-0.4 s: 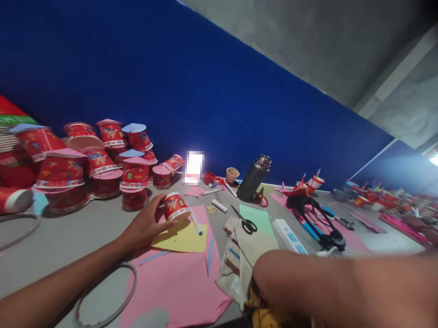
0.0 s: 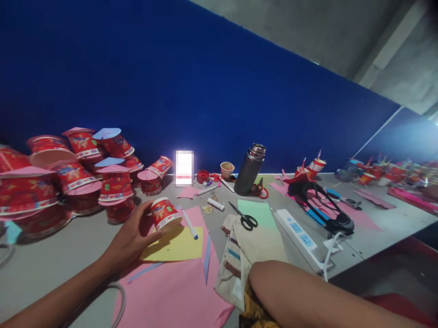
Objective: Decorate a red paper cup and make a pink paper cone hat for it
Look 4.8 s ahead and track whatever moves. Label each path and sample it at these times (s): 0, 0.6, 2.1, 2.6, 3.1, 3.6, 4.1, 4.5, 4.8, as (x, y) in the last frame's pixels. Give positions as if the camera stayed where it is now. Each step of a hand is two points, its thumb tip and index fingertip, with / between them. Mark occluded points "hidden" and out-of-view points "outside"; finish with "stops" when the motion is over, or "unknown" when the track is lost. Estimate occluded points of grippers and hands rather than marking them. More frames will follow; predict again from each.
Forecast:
red patterned paper cup: (166, 214) (158, 213) (155, 215) (158, 216) (157, 211) (154, 214) (157, 219) (158, 218) (160, 218)
white marker with blue end: (190, 224) (190, 224) (191, 211) (195, 201) (192, 210) (194, 206) (195, 198) (195, 216) (189, 222)
left hand: (166, 225)/(157, 202) (157, 222)/(148, 202) (161, 224)/(151, 202) (161, 226)/(150, 202) (163, 224)/(149, 201) (161, 226)/(149, 199) (159, 230)/(156, 200) (156, 232)/(157, 200) (154, 232)/(160, 200)

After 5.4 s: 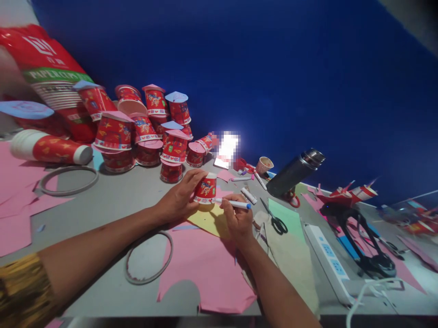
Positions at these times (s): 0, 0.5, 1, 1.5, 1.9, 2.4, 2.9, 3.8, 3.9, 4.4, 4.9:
white marker with blue end: (233, 203) (231, 202) (233, 206) (229, 208) (227, 207) (224, 208) (246, 197) (240, 198) (240, 198) (251, 194) (233, 201)
left hand: (195, 198)/(210, 174) (196, 198)/(210, 174) (197, 199)/(211, 173) (198, 200)/(212, 172) (203, 200)/(213, 173) (201, 199)/(212, 173) (204, 198)/(203, 171) (207, 201)/(203, 173) (207, 201)/(203, 174) (207, 201)/(203, 174) (212, 204)/(201, 174)
right hand: (224, 199)/(221, 204) (222, 199)/(220, 202) (222, 202)/(221, 204) (219, 205)/(215, 206) (216, 207)/(213, 205) (215, 206)/(211, 206) (239, 191)/(235, 194) (233, 192)/(229, 198) (233, 192)/(229, 198) (246, 188)/(239, 191) (226, 201)/(227, 192)

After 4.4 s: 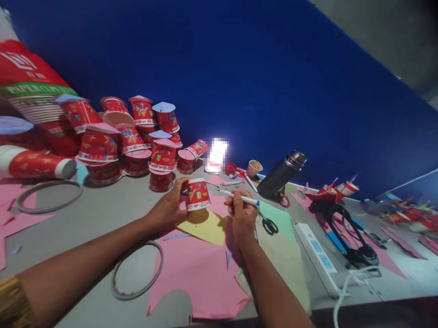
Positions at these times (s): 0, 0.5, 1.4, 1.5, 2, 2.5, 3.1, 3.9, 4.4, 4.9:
white marker with blue end: (240, 198) (223, 206) (234, 206) (235, 207) (225, 212) (229, 210) (228, 209) (235, 205) stops
left hand: (198, 207)/(193, 181) (202, 210)/(190, 181) (195, 214)/(199, 186) (194, 215)/(199, 186) (194, 214)/(201, 186) (194, 214)/(201, 186) (194, 212)/(198, 185) (193, 212)/(196, 184) (194, 211)/(192, 182) (194, 209)/(187, 181)
right hand: (234, 192)/(229, 196) (216, 206)/(216, 198) (225, 201)/(220, 202) (223, 202)/(219, 205) (215, 210)/(213, 215) (218, 206)/(216, 213) (219, 205)/(218, 212) (226, 200)/(223, 208) stops

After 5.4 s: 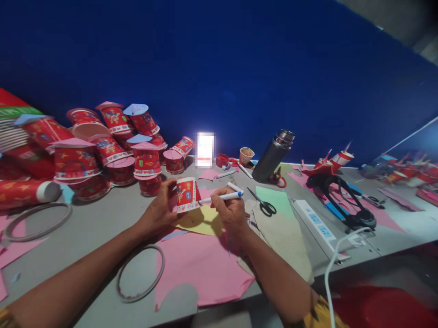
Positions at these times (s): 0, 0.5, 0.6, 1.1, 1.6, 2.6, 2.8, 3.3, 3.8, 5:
red patterned paper cup: (186, 195) (186, 195) (187, 195) (178, 189) (177, 182) (197, 213) (197, 213) (197, 213) (197, 213) (135, 244)
white marker with blue end: (223, 197) (224, 196) (230, 193) (234, 188) (226, 188) (228, 188) (229, 189) (228, 188) (228, 188) (232, 195)
yellow paper sheet: (199, 220) (199, 220) (199, 220) (199, 220) (199, 220) (199, 220) (199, 220) (199, 220) (199, 220) (183, 209)
thin grey ring: (140, 273) (140, 273) (140, 273) (140, 273) (140, 273) (140, 273) (140, 273) (131, 261) (118, 239) (118, 239)
left hand: (191, 208)/(179, 182) (190, 208)/(178, 182) (189, 208)/(177, 182) (183, 204)/(183, 185) (158, 177)/(183, 191) (162, 227)/(170, 205) (137, 281)/(129, 231) (139, 271)/(135, 238) (187, 230)/(176, 198) (127, 248)/(139, 229)
right hand: (212, 196)/(211, 202) (213, 193)/(213, 200) (218, 189)/(217, 196) (226, 183)/(223, 188) (221, 195)/(220, 180) (227, 193)/(227, 192) (228, 192)/(227, 192) (227, 194)/(227, 194) (230, 194)/(226, 194) (199, 209)/(205, 207)

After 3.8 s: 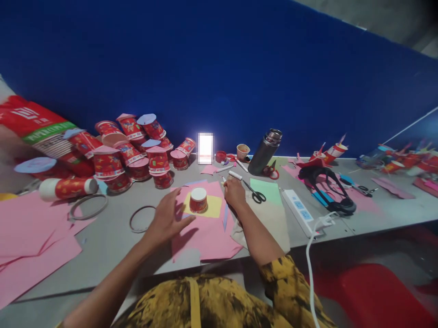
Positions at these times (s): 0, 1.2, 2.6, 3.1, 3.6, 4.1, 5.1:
red patterned paper cup: (198, 200) (158, 217) (179, 218) (166, 229) (171, 236) (170, 240) (178, 230)
yellow paper sheet: (207, 207) (182, 198) (174, 206) stops
left hand: (191, 213)/(182, 189) (153, 220)/(159, 210) (177, 232)/(167, 204) (163, 242)/(152, 214) (163, 252)/(158, 220) (160, 259)/(156, 223) (165, 236)/(179, 212)
right hand: (226, 186)/(223, 185) (200, 197)/(205, 196) (199, 220)/(197, 221) (200, 224)/(199, 219) (201, 184)/(204, 185) (194, 185)/(197, 178) (193, 183)/(193, 179)

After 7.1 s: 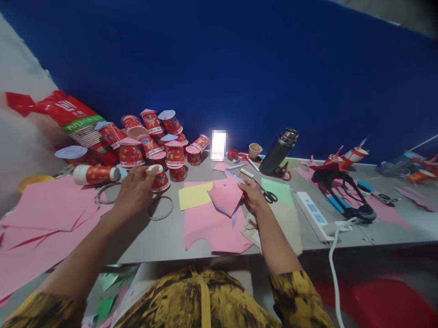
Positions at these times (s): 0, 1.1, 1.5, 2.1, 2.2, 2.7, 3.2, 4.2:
yellow paper sheet: (195, 195) (195, 195) (191, 196) (194, 196) (194, 195) (201, 200) (190, 205) (190, 205)
pink paper piece with blue edge: (227, 195) (217, 198) (222, 193) (226, 191) (226, 191) (222, 186) (206, 196) (205, 196)
left hand: (156, 186)/(158, 170) (183, 218)/(187, 210) (180, 211)/(181, 218) (185, 211)/(186, 219) (185, 210)/(186, 218) (201, 212)/(200, 217) (194, 225)/(196, 227) (157, 222)/(160, 218)
right hand: (236, 183)/(239, 182) (232, 188)/(235, 187) (238, 184)/(239, 184) (237, 182)/(241, 182) (238, 181)/(241, 181) (235, 181)/(237, 182) (224, 192)/(228, 193) (278, 174)/(271, 185)

